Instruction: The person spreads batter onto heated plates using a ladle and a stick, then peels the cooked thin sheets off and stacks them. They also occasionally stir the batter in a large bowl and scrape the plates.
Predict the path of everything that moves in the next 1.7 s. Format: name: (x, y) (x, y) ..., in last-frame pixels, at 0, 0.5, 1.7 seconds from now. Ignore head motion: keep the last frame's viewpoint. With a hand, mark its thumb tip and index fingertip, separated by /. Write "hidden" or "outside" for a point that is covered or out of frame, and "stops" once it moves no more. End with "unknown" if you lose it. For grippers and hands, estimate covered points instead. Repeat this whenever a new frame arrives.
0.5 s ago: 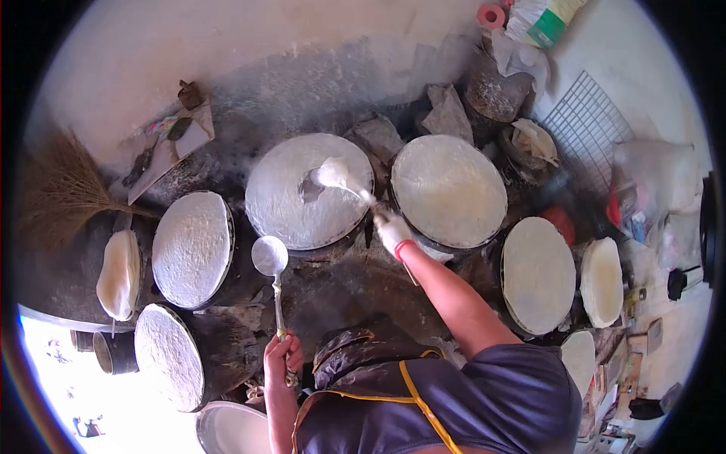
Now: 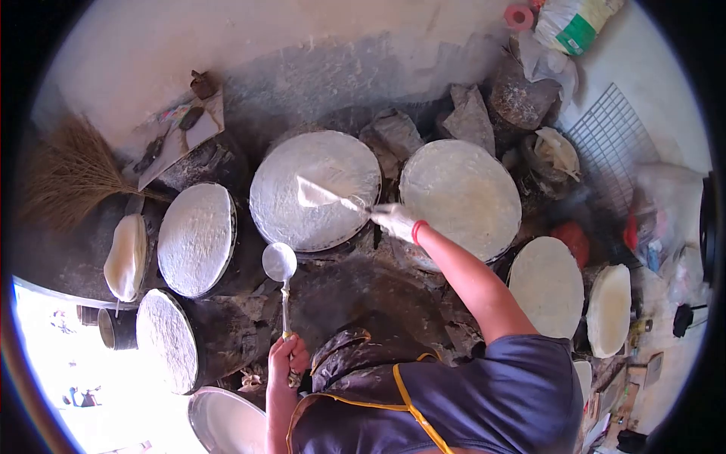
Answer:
long-handled metal ladle: (284, 289) (297, 245) (176, 417)
wooden batter spreader stick: (349, 204) (350, 244) (169, 301)
left hand: (290, 335)/(293, 338) (318, 280)/(314, 282) (198, 431)/(197, 429)
right hand: (369, 213)/(366, 212) (363, 266)/(361, 269) (186, 314)/(194, 309)

